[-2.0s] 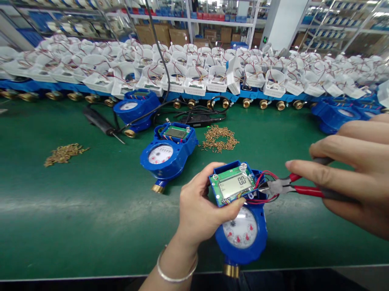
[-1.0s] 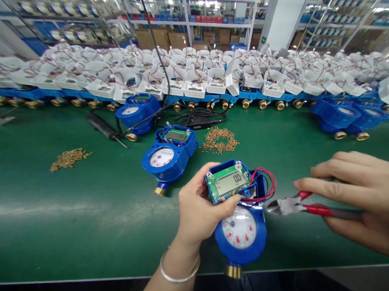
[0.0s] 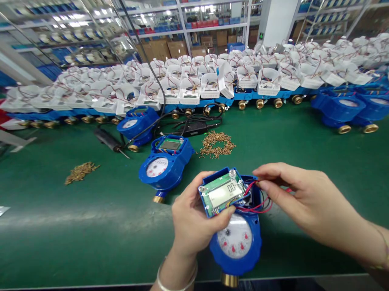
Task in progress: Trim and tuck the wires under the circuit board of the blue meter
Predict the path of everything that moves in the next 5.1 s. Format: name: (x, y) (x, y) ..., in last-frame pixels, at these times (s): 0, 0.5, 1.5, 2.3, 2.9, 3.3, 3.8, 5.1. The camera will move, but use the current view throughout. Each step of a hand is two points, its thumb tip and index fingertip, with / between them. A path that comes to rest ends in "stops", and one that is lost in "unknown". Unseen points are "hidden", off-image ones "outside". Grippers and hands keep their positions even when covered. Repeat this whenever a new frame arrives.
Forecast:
LCD circuit board in blue tray: (222, 193) (222, 191) (206, 192) (207, 193) (207, 194) (211, 197) (214, 198) (217, 196)
left hand: (235, 207)/(219, 176) (234, 203)/(216, 172) (221, 198)/(196, 178) (223, 200)/(200, 180) (221, 200)/(199, 181) (225, 206)/(202, 182) (226, 208)/(203, 183) (227, 205)/(204, 179)
right hand: (261, 184)/(253, 181) (259, 190)/(259, 182) (249, 190)/(255, 172) (250, 195)/(248, 180) (253, 202)/(244, 181) (250, 194)/(249, 182) (255, 195)/(244, 183) (254, 191)/(257, 204)

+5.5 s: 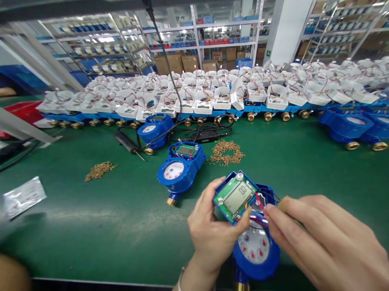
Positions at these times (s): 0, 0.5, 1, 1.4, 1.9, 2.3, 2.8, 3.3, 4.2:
LCD circuit board in blue tray: (235, 197) (233, 197) (231, 196) (232, 197) (228, 193) (231, 196) (234, 202) (250, 212) (247, 210)
left hand: (244, 207)/(223, 181) (246, 207)/(225, 182) (244, 206)/(224, 181) (243, 207)/(223, 182) (240, 202)/(218, 179) (243, 206)/(222, 181) (247, 217)/(225, 184) (262, 237)/(247, 188) (259, 235)/(244, 187)
right hand: (281, 226)/(267, 213) (277, 219)/(267, 200) (270, 218)/(260, 203) (272, 212)/(262, 201) (259, 222)/(250, 198) (259, 229)/(252, 208) (253, 220)/(246, 221) (258, 196)/(269, 209) (276, 211)/(282, 224)

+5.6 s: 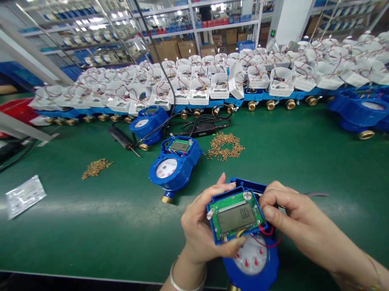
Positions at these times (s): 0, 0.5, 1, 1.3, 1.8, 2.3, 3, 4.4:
LCD circuit board in blue tray: (236, 217) (231, 208) (232, 209) (229, 208) (233, 207) (230, 188) (235, 188) (240, 191)
blue water meter body: (250, 248) (250, 248) (250, 248) (250, 248) (250, 248) (250, 248) (250, 248) (254, 256)
left hand: (251, 243)/(229, 191) (245, 233)/(223, 184) (248, 230)/(225, 183) (243, 232)/(222, 185) (245, 234)/(230, 185) (236, 209)/(227, 173) (242, 210)/(231, 173) (249, 215)/(236, 180)
right hand: (260, 207)/(267, 224) (263, 212)/(254, 210) (266, 232)/(252, 202) (253, 220)/(244, 216) (247, 198)/(252, 204) (244, 190)/(249, 187) (254, 184)/(251, 190) (242, 218)/(244, 204)

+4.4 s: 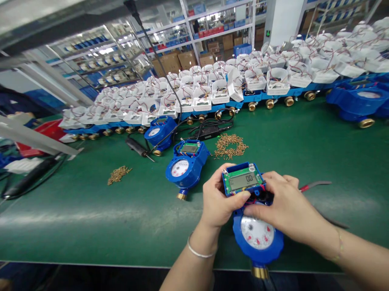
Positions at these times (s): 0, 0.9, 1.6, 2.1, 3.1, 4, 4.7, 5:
LCD circuit board in blue tray: (243, 179) (255, 193) (241, 203) (245, 202) (243, 197) (242, 194) stops
blue water meter body: (257, 227) (265, 229) (249, 201) (249, 203) (254, 231) stops
left hand: (252, 197)/(240, 171) (262, 218)/(255, 175) (237, 210)/(241, 181) (249, 220)/(244, 177) (251, 213)/(241, 180) (250, 210)/(239, 181) stops
right hand: (248, 204)/(249, 192) (255, 201)/(249, 194) (253, 208)/(246, 206) (258, 208)/(245, 189) (261, 195)/(260, 185) (262, 196)/(261, 196) (258, 190)/(263, 199) (261, 201)/(261, 199)

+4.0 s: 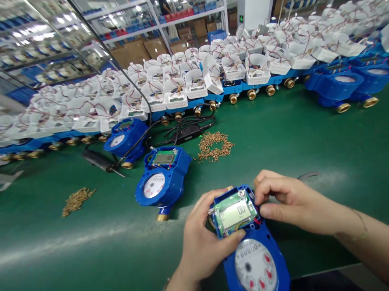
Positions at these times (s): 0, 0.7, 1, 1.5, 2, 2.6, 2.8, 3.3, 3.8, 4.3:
LCD circuit board in blue tray: (235, 213) (233, 214) (233, 215) (234, 215) (233, 213) (233, 213) (234, 213) (239, 212) (244, 213) (243, 213)
blue water meter body: (253, 259) (255, 255) (255, 255) (255, 255) (255, 255) (255, 255) (255, 255) (255, 255) (262, 256) (263, 256)
right hand: (260, 215)/(258, 213) (253, 206)/(261, 216) (258, 220)/(259, 216) (255, 216)/(259, 214) (258, 214)/(251, 211) (256, 217)/(255, 216) (259, 214)/(261, 220) (262, 209)/(276, 222) (271, 230)/(274, 235) (262, 224)/(260, 215)

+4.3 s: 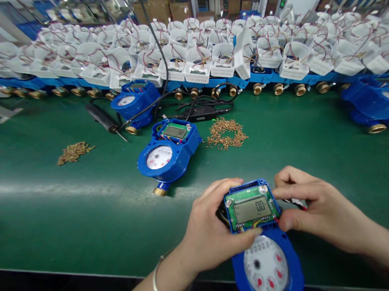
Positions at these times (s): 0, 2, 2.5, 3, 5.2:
LCD circuit board in blue tray: (252, 209) (261, 210) (259, 211) (268, 219) (277, 215)
blue water meter body: (265, 258) (252, 223) (252, 227) (257, 260) (268, 269)
left hand: (259, 230)/(246, 186) (263, 236)/(245, 193) (266, 237)/(250, 196) (275, 246)/(257, 195) (287, 262)/(250, 197)

